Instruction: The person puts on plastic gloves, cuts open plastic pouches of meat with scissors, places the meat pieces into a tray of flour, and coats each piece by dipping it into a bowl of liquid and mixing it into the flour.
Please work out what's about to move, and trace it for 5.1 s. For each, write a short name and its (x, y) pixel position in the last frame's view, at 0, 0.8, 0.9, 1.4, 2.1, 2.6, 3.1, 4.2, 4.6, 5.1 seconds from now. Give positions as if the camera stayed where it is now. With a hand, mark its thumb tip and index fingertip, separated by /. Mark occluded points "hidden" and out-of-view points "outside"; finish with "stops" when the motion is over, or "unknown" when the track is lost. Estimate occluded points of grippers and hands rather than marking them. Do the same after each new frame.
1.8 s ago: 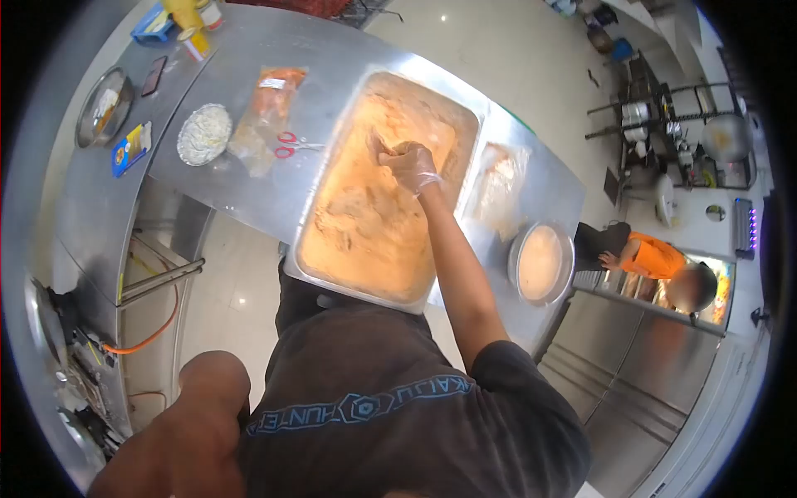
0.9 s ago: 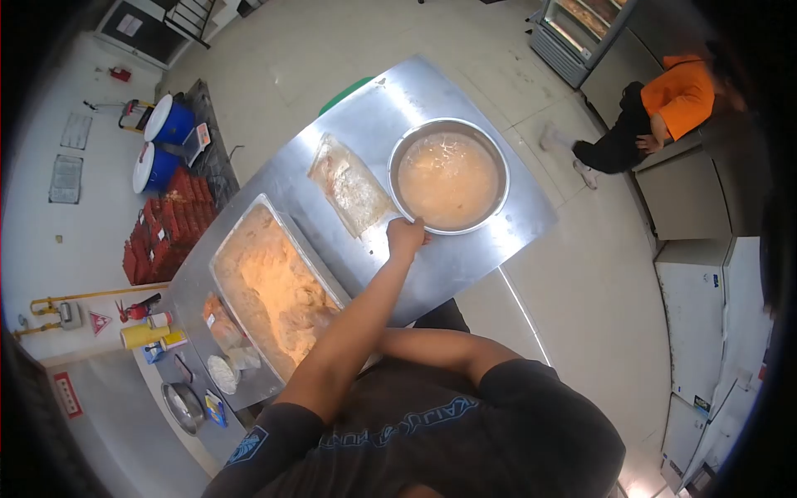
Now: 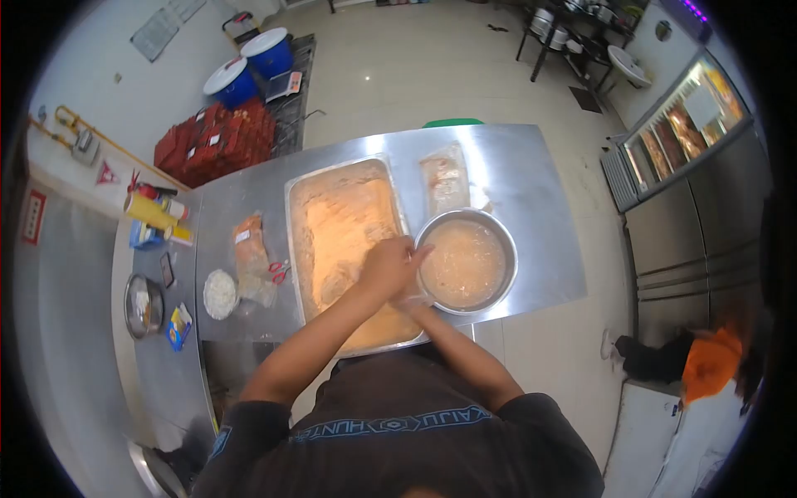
chicken piece: hidden (458, 264) (461, 274) (470, 267) (460, 259) (474, 248) (476, 246) (325, 231) stops
left hand: (421, 251)/(406, 254) (304, 445)/(303, 452) (306, 446)/(305, 452) (284, 409)/(283, 415) (294, 426)/(291, 430) (289, 409)/(287, 415) (294, 415)/(291, 420) (310, 430)/(312, 435) (336, 435)/(331, 437) (321, 427)/(325, 433)
right hand: (377, 276)/(379, 262) (457, 278)/(459, 277) (458, 284)/(458, 283) (472, 263)/(480, 261) (469, 251)/(472, 251) (483, 241)/(488, 237) (484, 237)/(489, 237) (366, 230)/(366, 227) (379, 242)/(382, 237) (377, 241)/(378, 235)

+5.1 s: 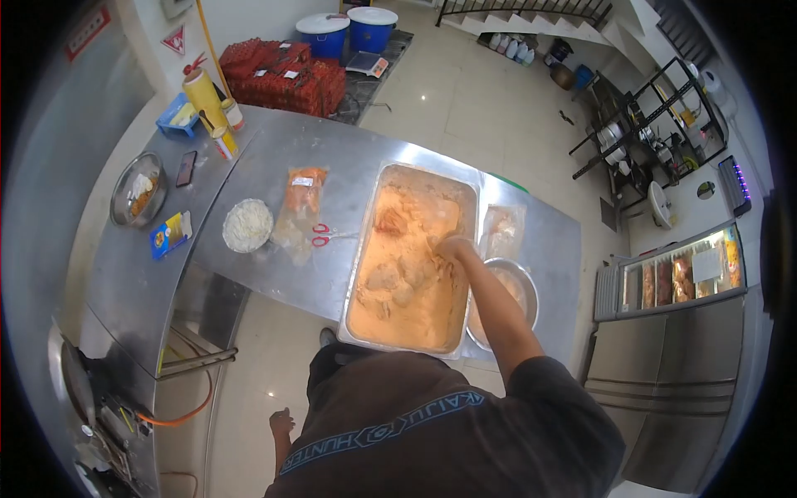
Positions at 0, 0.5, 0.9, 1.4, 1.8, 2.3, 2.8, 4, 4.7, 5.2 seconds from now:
chicken piece: (438, 247) (508, 308) (496, 316) (507, 315) (526, 308) (465, 225) (409, 210) (409, 210) (409, 210) hidden
chicken piece: hidden (430, 269) (430, 269) (430, 269) (430, 269) (430, 269) (424, 267) (490, 315) (511, 286) (405, 207)
left hand: (287, 406)/(288, 413) (299, 414)/(293, 417) (278, 370)/(276, 376) (292, 398)/(286, 401) (292, 404)/(288, 410) (296, 411)/(292, 419) (304, 412)/(299, 415) (284, 382)/(284, 388) (292, 406)/(288, 412) (286, 404)/(288, 411)
right hand: (441, 255)/(441, 251) (505, 315)/(504, 309) (493, 316)/(494, 315) (497, 314)/(499, 323) (523, 307)/(520, 306) (476, 235)/(472, 234) (438, 261)/(441, 258) (488, 315)/(491, 317) (510, 291)/(502, 307) (440, 268)/(442, 265)

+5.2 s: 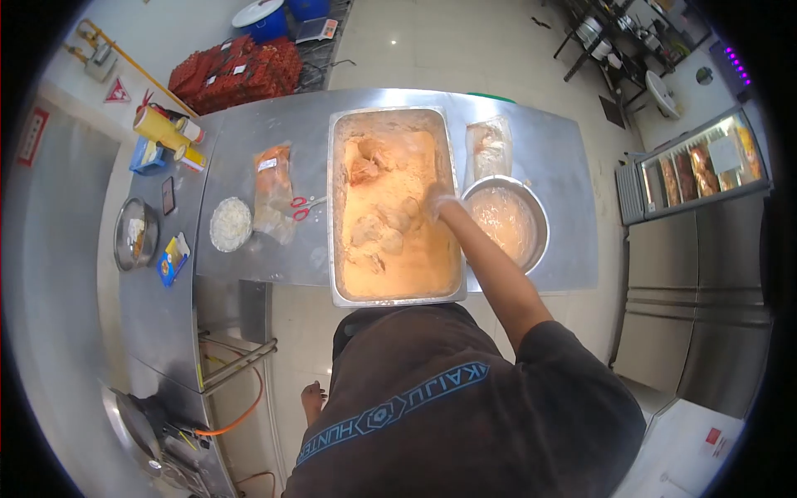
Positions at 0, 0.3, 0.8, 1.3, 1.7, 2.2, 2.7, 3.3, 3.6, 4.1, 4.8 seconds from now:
chicken piece: (395, 217) (395, 217) (395, 217) (391, 211) (487, 211) (502, 237) (509, 244) (509, 233) (510, 219) (368, 158) (368, 158)
left hand: (316, 381)/(321, 387) (340, 397)/(341, 404) (325, 380)/(328, 385) (328, 388)/(324, 389) (334, 390)/(333, 396) (303, 367)/(305, 373) (330, 382)/(324, 384) (325, 374)/(324, 379) (324, 378)/(325, 384) (318, 387)/(322, 393) (320, 384)/(322, 389)
right hand: (425, 204)/(428, 200) (423, 213)/(426, 211) (420, 220)/(428, 219) (385, 207)/(389, 204) (497, 212)/(494, 208) (506, 245)/(505, 241) (506, 246)/(509, 243) (516, 233)/(521, 220) (506, 218)/(512, 206) (394, 189)/(396, 177) (427, 224)/(420, 219)

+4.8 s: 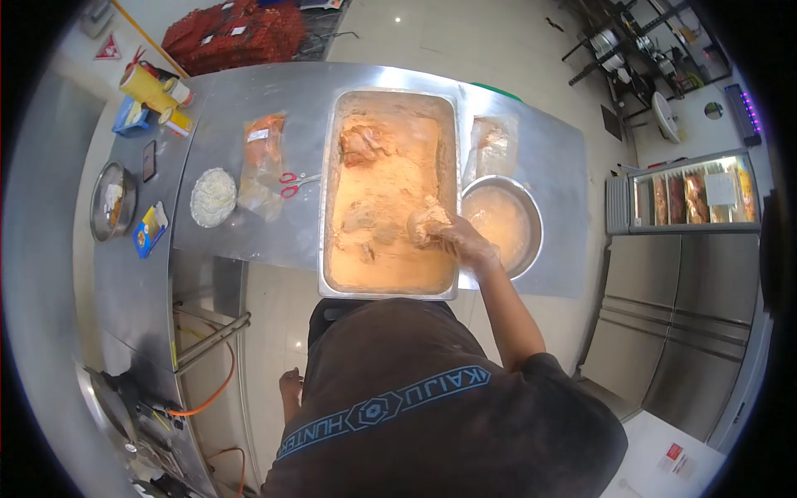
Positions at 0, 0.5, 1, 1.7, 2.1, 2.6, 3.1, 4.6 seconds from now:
chicken wing piece: (427, 224) (477, 235) (505, 233) (491, 238) (494, 238) (500, 238) (516, 230) (522, 224)
left hand: (297, 369)/(298, 374) (295, 353)/(294, 359) (295, 355)/(294, 361) (293, 363)/(292, 368) (294, 359)/(294, 362) (305, 371)/(302, 376) (294, 356)/(294, 361) (302, 365)/(303, 369)
right hand: (431, 223)/(422, 214) (485, 227)/(479, 225) (511, 227)/(507, 222) (497, 233)/(501, 226) (483, 226)/(484, 222) (499, 236)/(507, 237) (518, 234)/(525, 225) (518, 219)/(531, 206)

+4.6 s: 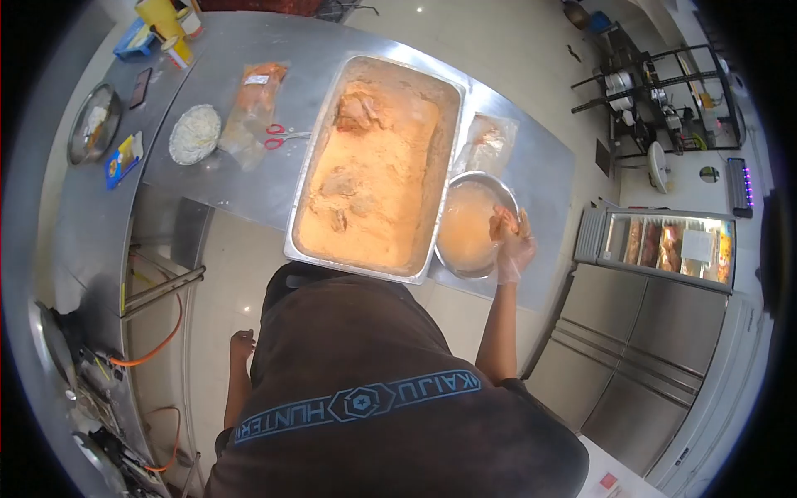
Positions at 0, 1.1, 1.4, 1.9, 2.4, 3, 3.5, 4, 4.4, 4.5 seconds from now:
chicken wing piece: (504, 224) (402, 136) stops
chicken drumstick: (337, 182) (353, 180) (381, 177) (429, 179) (476, 225) (472, 237) (474, 231) (482, 241) (492, 243) (497, 243)
left hand: (251, 328)/(251, 333) (251, 347)/(253, 352) (258, 345)/(260, 351) (241, 327)/(243, 332) (250, 329)/(249, 333) (252, 315)/(249, 319) (249, 331)/(250, 336) stops
right hand: (504, 218)/(518, 209) (354, 181)/(351, 179) (388, 184)/(386, 179) (447, 189)/(449, 178) (480, 240)/(480, 233) (481, 230)/(483, 233) (474, 229)/(487, 234) (490, 239)/(498, 239) (502, 241)/(508, 242) (507, 239)/(511, 240)

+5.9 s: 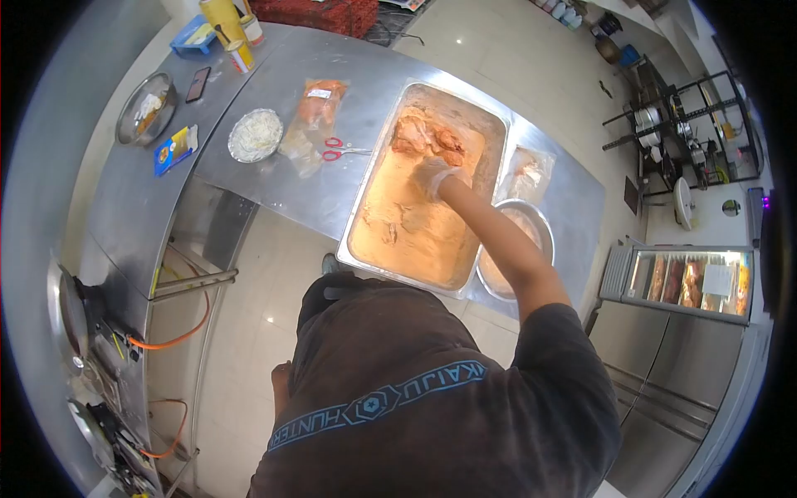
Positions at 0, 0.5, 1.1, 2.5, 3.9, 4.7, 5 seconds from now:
chicken piece: (426, 176) (442, 182) (465, 192) (515, 258) (427, 131) stops
chicken piece: (413, 219) (413, 219) (413, 219) (413, 219) (413, 219) (445, 235) (509, 238)
left hand: (289, 362)/(288, 367) (297, 357)/(295, 363) (285, 336)/(284, 343) (286, 325)/(282, 328) (279, 326)/(278, 332) (290, 335)/(289, 340) (285, 326)/(282, 332)
right hand: (428, 181)/(423, 180) (446, 190)/(442, 187) (458, 202)/(468, 197) (516, 256)/(514, 255) (423, 189)/(429, 185) (453, 233)/(451, 229) (526, 251)/(524, 240)

